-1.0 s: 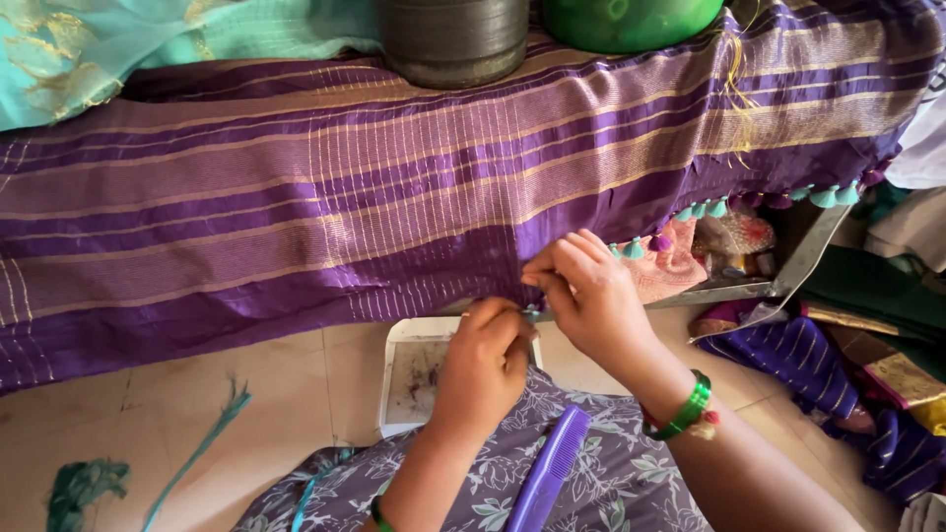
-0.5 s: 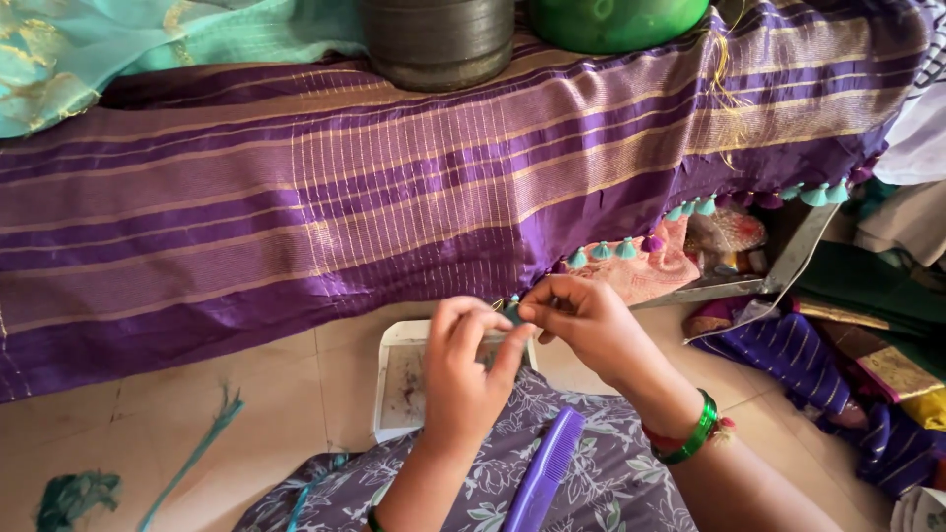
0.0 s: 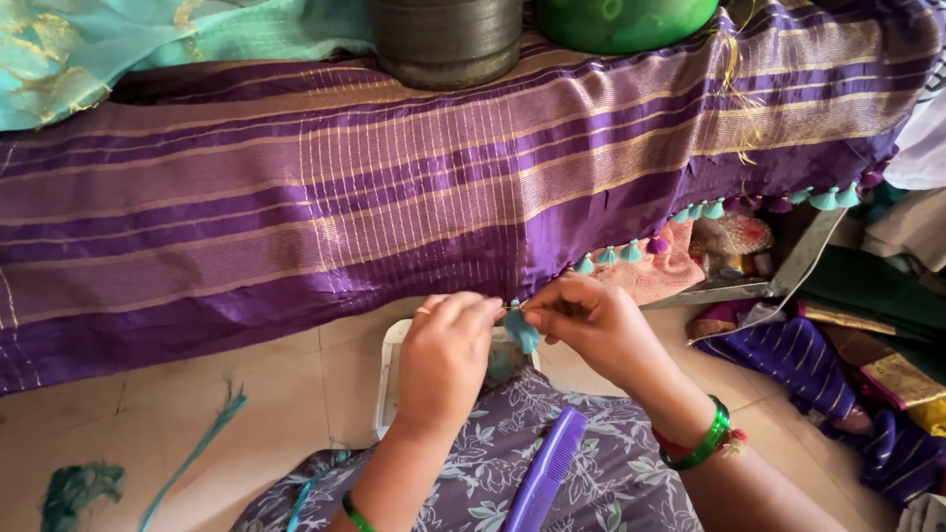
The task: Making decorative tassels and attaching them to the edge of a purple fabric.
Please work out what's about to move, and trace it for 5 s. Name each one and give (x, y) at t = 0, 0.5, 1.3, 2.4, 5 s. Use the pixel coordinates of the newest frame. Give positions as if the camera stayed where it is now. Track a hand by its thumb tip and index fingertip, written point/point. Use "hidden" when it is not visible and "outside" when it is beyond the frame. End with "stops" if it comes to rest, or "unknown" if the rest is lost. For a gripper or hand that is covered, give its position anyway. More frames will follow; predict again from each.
teal thread tassel: (520, 328) (521, 330) (517, 330) (518, 333) (522, 303)
left hand: (491, 317)/(495, 299) (495, 300)/(488, 308) (501, 302)/(505, 303) (512, 297)/(514, 303) (502, 314)/(499, 316)
right hand: (531, 318)/(529, 313) (555, 313)/(533, 306) (525, 304)/(507, 286) (530, 308)/(526, 288) (760, 500)/(735, 471)

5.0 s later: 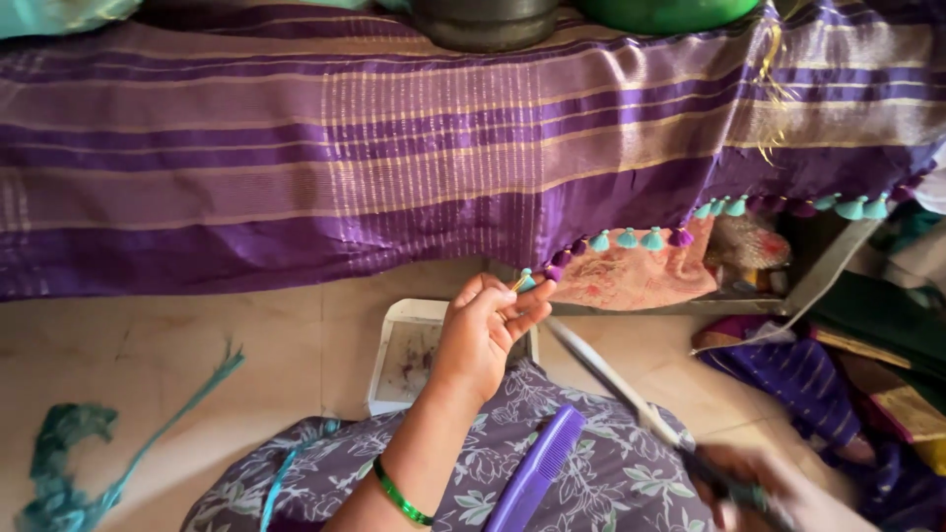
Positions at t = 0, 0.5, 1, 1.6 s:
large black-handled scissors: (662, 430) (648, 378) (657, 371) (637, 300)
left hand: (505, 293)/(502, 294) (496, 286)/(491, 295) (504, 266)/(487, 257) (511, 280)/(522, 281)
right hand: (741, 504)/(720, 475) (684, 424)/(693, 426) (675, 428)/(692, 411) (660, 366)/(684, 320)

